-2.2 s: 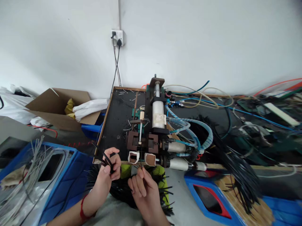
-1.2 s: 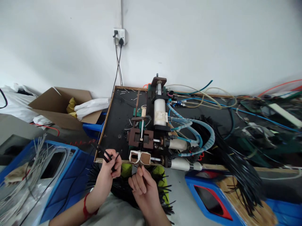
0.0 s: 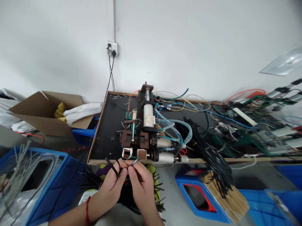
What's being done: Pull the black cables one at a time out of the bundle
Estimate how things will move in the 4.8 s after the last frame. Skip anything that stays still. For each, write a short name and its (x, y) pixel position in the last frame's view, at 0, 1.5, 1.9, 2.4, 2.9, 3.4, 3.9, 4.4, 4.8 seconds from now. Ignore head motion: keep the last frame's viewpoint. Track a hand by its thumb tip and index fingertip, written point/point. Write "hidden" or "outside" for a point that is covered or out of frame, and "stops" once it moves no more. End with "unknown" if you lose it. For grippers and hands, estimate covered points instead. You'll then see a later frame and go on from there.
small bunch of black cables: (113, 167) (101, 154) (101, 153) (102, 155) (98, 157) (100, 164) (113, 174) (104, 157) (103, 157)
black cable: hidden hidden hidden hidden hidden hidden (132, 170) (123, 172) (135, 160)
left hand: (127, 167)/(131, 170) (114, 152)/(117, 151) (112, 153)/(116, 152) (100, 152)/(111, 151) (109, 154)/(110, 162) (115, 159)/(116, 168) (132, 181)/(127, 182) (117, 152)/(120, 160) (113, 150)/(118, 159)
right hand: (130, 167)/(126, 165) (136, 163)/(134, 173) (134, 162)/(132, 171) (132, 162)/(131, 170) (133, 162)/(130, 170) (142, 180)/(146, 196) (136, 170)/(129, 179) (126, 176)/(123, 195) (136, 161)/(136, 174)

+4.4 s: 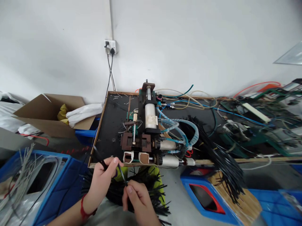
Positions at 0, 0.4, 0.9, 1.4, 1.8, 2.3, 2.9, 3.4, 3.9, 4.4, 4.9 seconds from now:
small bunch of black cables: (102, 163) (102, 162) (101, 161) (102, 164) (98, 164) (104, 172) (103, 169) (105, 162) (106, 163) (104, 164) (103, 164)
black cable: (124, 178) (136, 164) (134, 162) (134, 163) (131, 170) hidden hidden hidden hidden hidden hidden
black cable: hidden hidden hidden hidden hidden (132, 171) (123, 178) (137, 163) (135, 161) stops
left hand: (116, 157)/(120, 165) (113, 155)/(118, 163) (113, 156)/(117, 165) (101, 158)/(111, 164) (110, 160)/(108, 174) (123, 170)/(116, 184) (119, 162)/(122, 173) (114, 154)/(118, 164) (117, 158)/(118, 168) (116, 160)/(116, 170) (104, 159)/(113, 163)
right hand: (127, 182)/(124, 203) (137, 166)/(137, 179) (134, 165)/(134, 178) (133, 165)/(133, 177) (132, 171)/(133, 188) (142, 181)/(139, 179) (123, 185)/(119, 190) (139, 164)/(137, 175) (137, 162)/(136, 172) (134, 162)/(133, 172) (134, 162)/(132, 172)

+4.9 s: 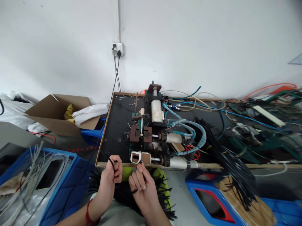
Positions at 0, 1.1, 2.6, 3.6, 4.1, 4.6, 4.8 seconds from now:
black cable: (141, 163) (150, 178) hidden hidden hidden hidden hidden
black cable: hidden (125, 169) (146, 171) (142, 168) stops
left hand: (113, 158)/(121, 163) (125, 163)/(126, 162) (118, 151)/(123, 153) (113, 183)/(113, 188) (112, 184)/(113, 189) (108, 192)/(117, 180) (104, 197)/(120, 178)
right hand: (142, 162)/(140, 173) (151, 186)/(145, 194) (148, 173)/(147, 189) (145, 169)/(147, 183) (143, 170)/(144, 183) (144, 171)/(144, 183) (143, 173)/(139, 186)

